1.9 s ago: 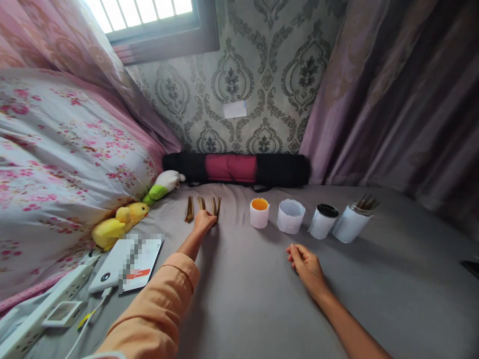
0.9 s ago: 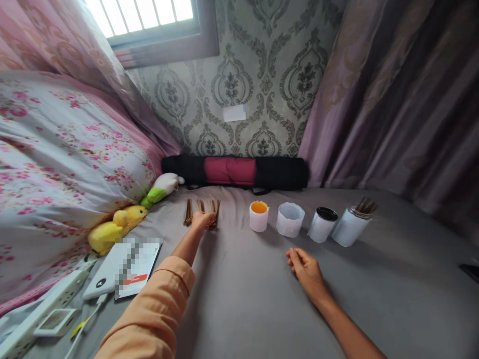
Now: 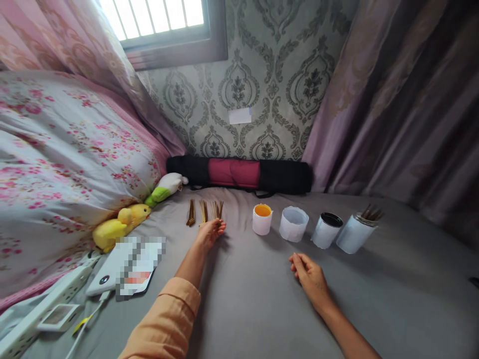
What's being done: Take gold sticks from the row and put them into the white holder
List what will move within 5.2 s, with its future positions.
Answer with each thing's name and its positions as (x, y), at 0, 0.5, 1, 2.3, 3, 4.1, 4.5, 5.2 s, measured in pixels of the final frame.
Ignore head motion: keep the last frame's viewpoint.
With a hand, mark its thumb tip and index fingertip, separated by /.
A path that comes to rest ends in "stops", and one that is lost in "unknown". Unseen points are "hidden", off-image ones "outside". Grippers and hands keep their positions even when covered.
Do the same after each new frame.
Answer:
gold fork: (220, 214) (221, 219) (228, 225) (262, 237) (277, 246) (293, 260) stops
left hand: (221, 220)/(223, 221) (228, 229)/(228, 226) (234, 235)/(235, 231) (267, 261)/(270, 254) (268, 272)/(276, 267) (273, 281)/(281, 276) (274, 281)/(281, 277) (273, 278)/(279, 273)

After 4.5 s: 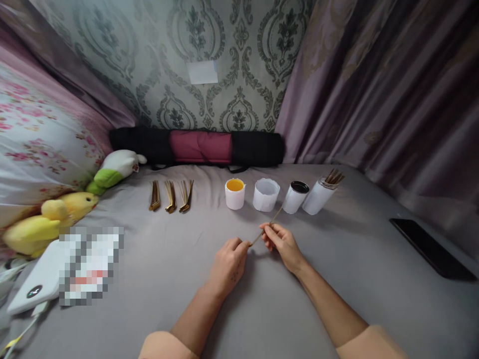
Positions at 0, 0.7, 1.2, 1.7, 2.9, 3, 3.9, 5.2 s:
gold fork: (266, 227) (268, 226) (271, 225) (271, 226) (270, 230) (270, 230) (273, 234) (294, 219)
right hand: (268, 228)/(261, 229) (270, 227)/(263, 228) (273, 225)/(267, 226) (274, 226)/(268, 227) (273, 227)/(266, 228) (274, 226)/(267, 227) (298, 213)/(289, 213) (324, 195)/(315, 199)

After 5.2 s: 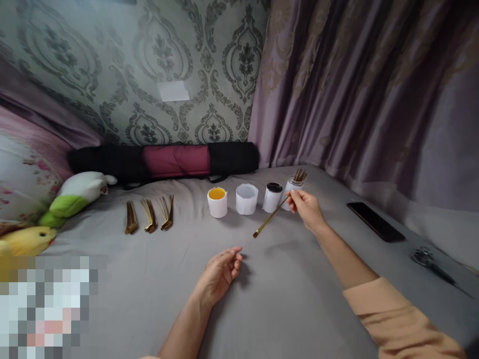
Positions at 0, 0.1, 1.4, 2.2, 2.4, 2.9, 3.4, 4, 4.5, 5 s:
gold fork: (272, 215) (274, 211) (295, 173) (283, 178) (279, 180) (277, 183) stops
right hand: (292, 191)/(286, 195) (295, 187)/(289, 192) (323, 147)/(314, 152) (294, 158)/(288, 162) (288, 163)/(282, 167) (281, 169)/(276, 173) (278, 171)/(274, 176) stops

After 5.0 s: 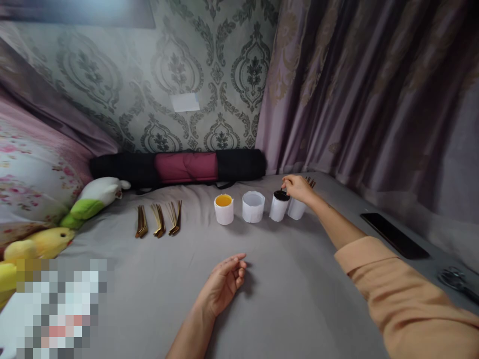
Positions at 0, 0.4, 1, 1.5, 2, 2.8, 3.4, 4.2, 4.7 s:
left hand: (240, 259)/(244, 255) (239, 259)/(244, 255) (240, 260)/(244, 254) (239, 259)/(243, 255) (239, 259)/(243, 255) (234, 254)/(235, 252) (214, 239)/(213, 241) (180, 227)/(182, 227) (177, 222)/(179, 221)
right hand: (286, 182)/(281, 181) (288, 181)/(283, 179) (292, 179)/(288, 178) (290, 185)/(286, 187) (266, 214)/(263, 218) (253, 234)/(252, 242) stops

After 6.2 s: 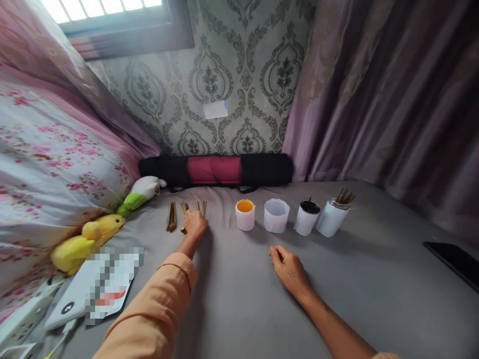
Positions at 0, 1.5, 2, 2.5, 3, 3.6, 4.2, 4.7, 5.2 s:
gold fork: hidden hidden (210, 216) (214, 225) (218, 231) (222, 235) (227, 236) (236, 231) (254, 240)
right hand: (273, 249)/(272, 258) (273, 249)/(272, 259) (273, 250)/(272, 259) (272, 250)/(271, 259) (272, 250)/(270, 257) (271, 250)/(270, 257) (272, 250)/(270, 256) (273, 250)/(269, 254) (268, 255)/(262, 252)

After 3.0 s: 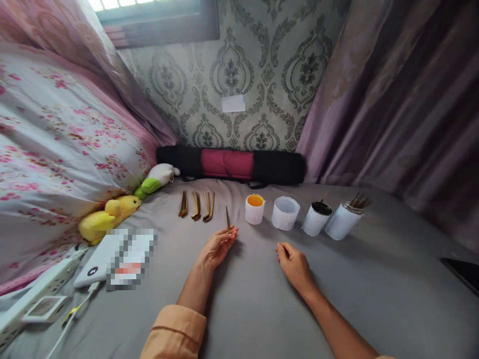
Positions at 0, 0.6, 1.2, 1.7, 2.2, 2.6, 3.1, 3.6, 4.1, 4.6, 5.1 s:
gold fork: (228, 221) (233, 225) (237, 226) (246, 223) (264, 233) (274, 237) (278, 248) (283, 243) (286, 244) stops
left hand: (233, 237)/(233, 227) (240, 240)/(242, 235) (249, 245)/(251, 240) (252, 253)/(257, 243) (252, 258)/(259, 249) (254, 260)/(262, 251) (257, 261)/(263, 252) (254, 258)/(262, 252) (258, 254)/(261, 251) (256, 250)/(266, 256) (263, 267)/(269, 261)
right hand: (280, 245)/(276, 252) (279, 245)/(276, 252) (280, 245)/(276, 251) (281, 245)/(276, 249) (276, 249)/(270, 246) (274, 250)/(270, 243) (278, 246)/(273, 244) (278, 246)/(273, 245) (284, 243)/(279, 244) (285, 244)/(279, 246) (284, 245)/(279, 249)

